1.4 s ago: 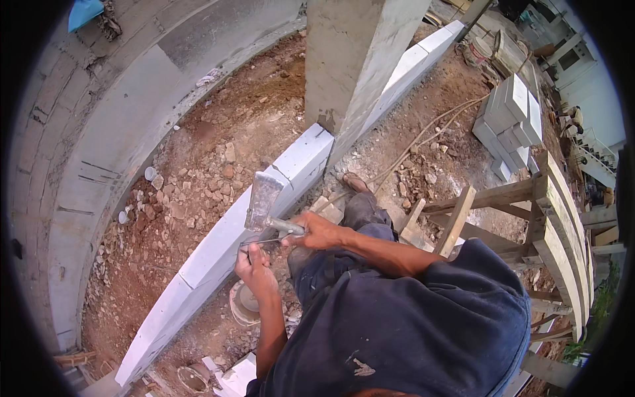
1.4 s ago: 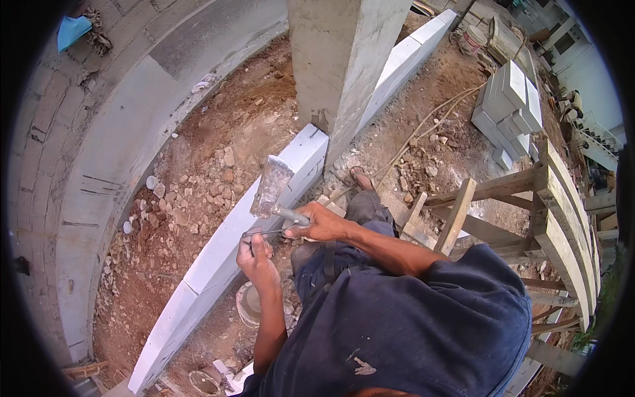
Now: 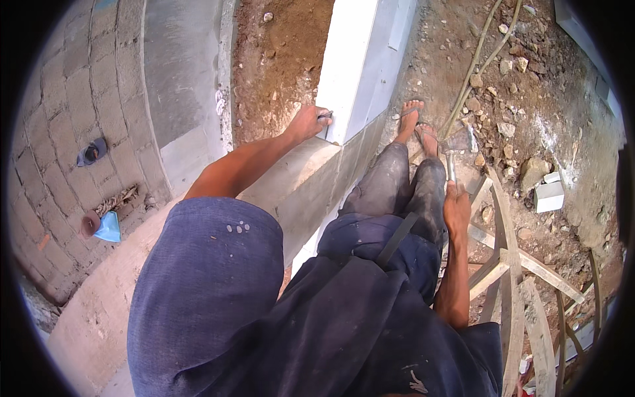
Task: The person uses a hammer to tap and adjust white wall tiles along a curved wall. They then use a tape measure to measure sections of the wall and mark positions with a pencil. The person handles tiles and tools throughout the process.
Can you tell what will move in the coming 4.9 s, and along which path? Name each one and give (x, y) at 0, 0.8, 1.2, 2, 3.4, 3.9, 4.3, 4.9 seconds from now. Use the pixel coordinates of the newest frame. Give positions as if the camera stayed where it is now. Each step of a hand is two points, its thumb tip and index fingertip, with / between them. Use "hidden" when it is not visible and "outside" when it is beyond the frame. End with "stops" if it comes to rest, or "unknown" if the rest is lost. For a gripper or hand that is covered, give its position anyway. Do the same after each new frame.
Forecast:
metal-handled hatchet: (452, 171) (364, 111) (351, 130) (355, 131) (360, 102) (372, 100) (367, 97) (366, 104)
long steel nail: (324, 116) (323, 118) (326, 124) (326, 124) (326, 123) (334, 126) stops
left hand: (331, 122)/(331, 115) (332, 124)/(333, 119) (330, 129)/(335, 123) (327, 128)/(335, 122) (330, 129)/(334, 123) (330, 132)/(322, 121) (332, 136)/(319, 125) (322, 137)/(313, 121)
right hand: (450, 182)/(456, 185) (371, 130)/(383, 123) (358, 147)/(374, 147) (360, 146)/(375, 149) (358, 135)/(374, 136) (376, 132)/(381, 147) (369, 132)/(377, 145) (366, 137)/(375, 146)

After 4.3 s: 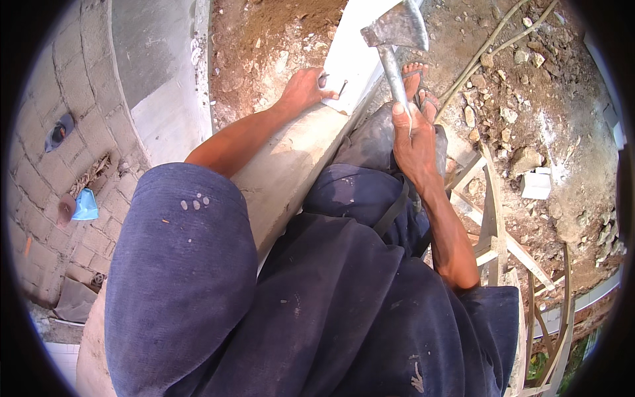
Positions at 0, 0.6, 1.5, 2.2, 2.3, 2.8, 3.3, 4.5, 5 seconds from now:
metal-handled hatchet: (392, 69) (390, 76) (492, 45) (373, 99) (369, 100) (360, 108) (363, 109) (429, 61) (430, 62)
left hand: (336, 100)/(320, 86) (321, 99)/(311, 79) (320, 105)/(311, 88) (321, 105)/(310, 89) (323, 106)/(308, 91) (319, 104)/(308, 89) stops
right hand: (393, 112)/(394, 123) (387, 117)/(391, 123) (446, 92)/(428, 88) (389, 127)/(397, 121) (376, 131)/(384, 132) (370, 136)/(376, 138) (370, 126)/(380, 132) (426, 120)/(412, 124) (424, 121)/(415, 124)

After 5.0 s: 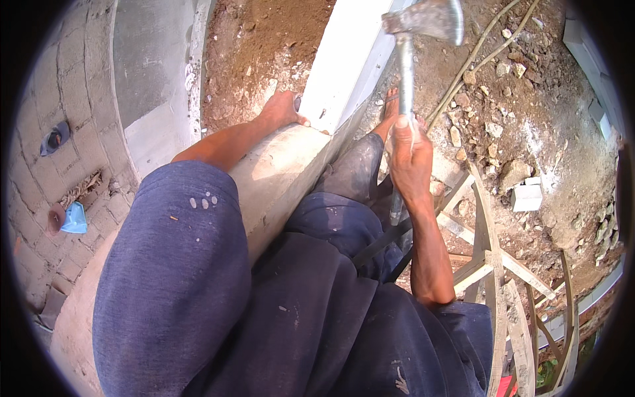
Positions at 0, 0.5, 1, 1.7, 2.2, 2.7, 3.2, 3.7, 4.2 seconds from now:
metal-handled hatchet: (406, 71) (385, 67) (391, 81) (543, 124) (552, 116) (371, 105) (499, 86) (507, 85) (495, 74)
right hand: (403, 130)/(395, 136) (389, 135)/(385, 140) (391, 138)/(390, 144) (475, 125)/(443, 118) (489, 120)/(458, 118) (371, 151)/(373, 155) (462, 117)/(425, 117) (480, 110)/(440, 118) (466, 115)/(432, 123)

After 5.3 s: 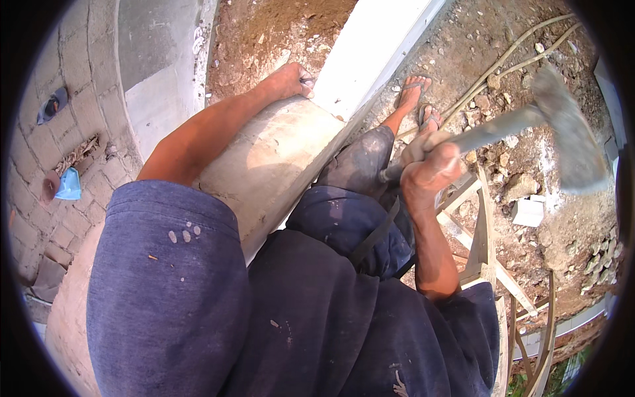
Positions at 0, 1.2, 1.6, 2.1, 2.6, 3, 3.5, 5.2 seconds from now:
metal-handled hatchet: (501, 127) (394, 106) (504, 189) (499, 217) (486, 228) (458, 218) (388, 244) (491, 74)
left hand: (309, 95)/(305, 87) (309, 97)/(307, 85) (326, 77)/(308, 58) (327, 81)/(329, 87) (320, 60)/(324, 65) outside (566, 244)/(561, 233) (565, 149)/(545, 158)
right hand: (435, 149)/(419, 151) (396, 159)/(396, 174) (481, 216)/(468, 228) (480, 238)/(464, 253) (467, 250)/(455, 258) (454, 245)/(449, 240) (422, 255)/(418, 251) (500, 69)/(494, 63)

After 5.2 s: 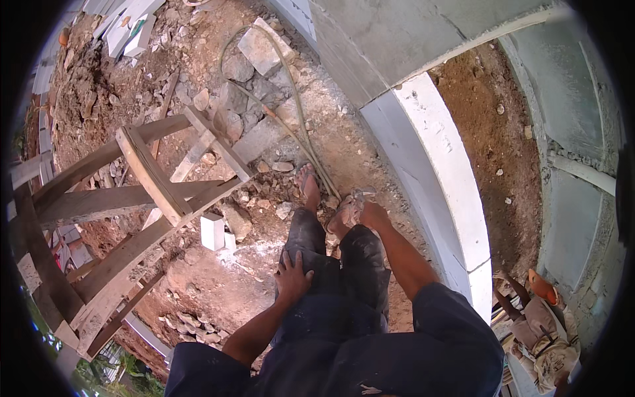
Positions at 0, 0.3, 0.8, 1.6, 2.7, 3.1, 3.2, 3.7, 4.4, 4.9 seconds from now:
metal-handled hatchet: (353, 206) (360, 160) (366, 156) stops
left hand: (309, 275)/(295, 255) (304, 268)/(287, 251) (291, 246)/(287, 234) (447, 259)/(446, 252) (443, 326)/(442, 320) (418, 314)/(417, 309) (408, 310)/(405, 304) (336, 274)/(333, 268) (290, 267)/(292, 269) (184, 133)/(189, 133)
right hand: (361, 218)/(364, 213) (365, 179)/(367, 173) (370, 234)/(377, 233) (365, 341)/(358, 340) (375, 350)/(364, 347) (425, 346)/(427, 342) (439, 338)/(443, 332) (428, 285)/(438, 269) (232, 74)/(216, 64) (187, 27)/(194, 17)

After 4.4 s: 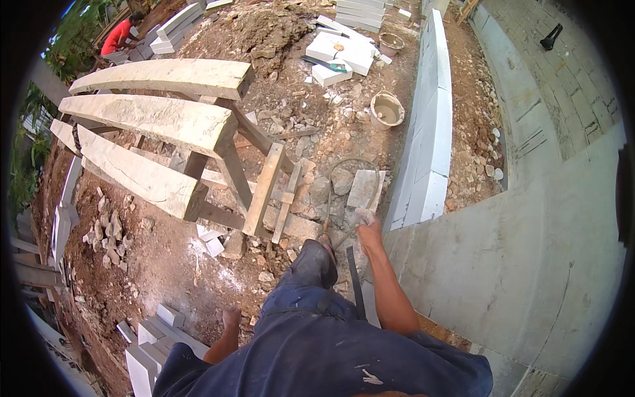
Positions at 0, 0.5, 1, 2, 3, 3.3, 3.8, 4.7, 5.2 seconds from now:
orange tape measure: (338, 47) (338, 47) (338, 47) (339, 47) (329, 37) (370, 65) (336, 103) (367, 176) (339, 315)
left hand: (240, 310)/(239, 311) (296, 197)/(295, 197) (314, 128)/(307, 130) (302, 60)/(299, 58) (310, 68)/(312, 66) (329, 65)/(330, 69) (396, 99)/(399, 104) (403, 181)/(398, 184) (340, 323)/(332, 318)
right hand: (355, 226)/(356, 210) (365, 156)/(372, 153) (351, 115)/(361, 124) (335, 61)/(341, 55) (330, 49)/(326, 55) (373, 79)/(367, 85) (341, 124)/(338, 122) (358, 195)/(364, 190) (330, 320)/(337, 318)

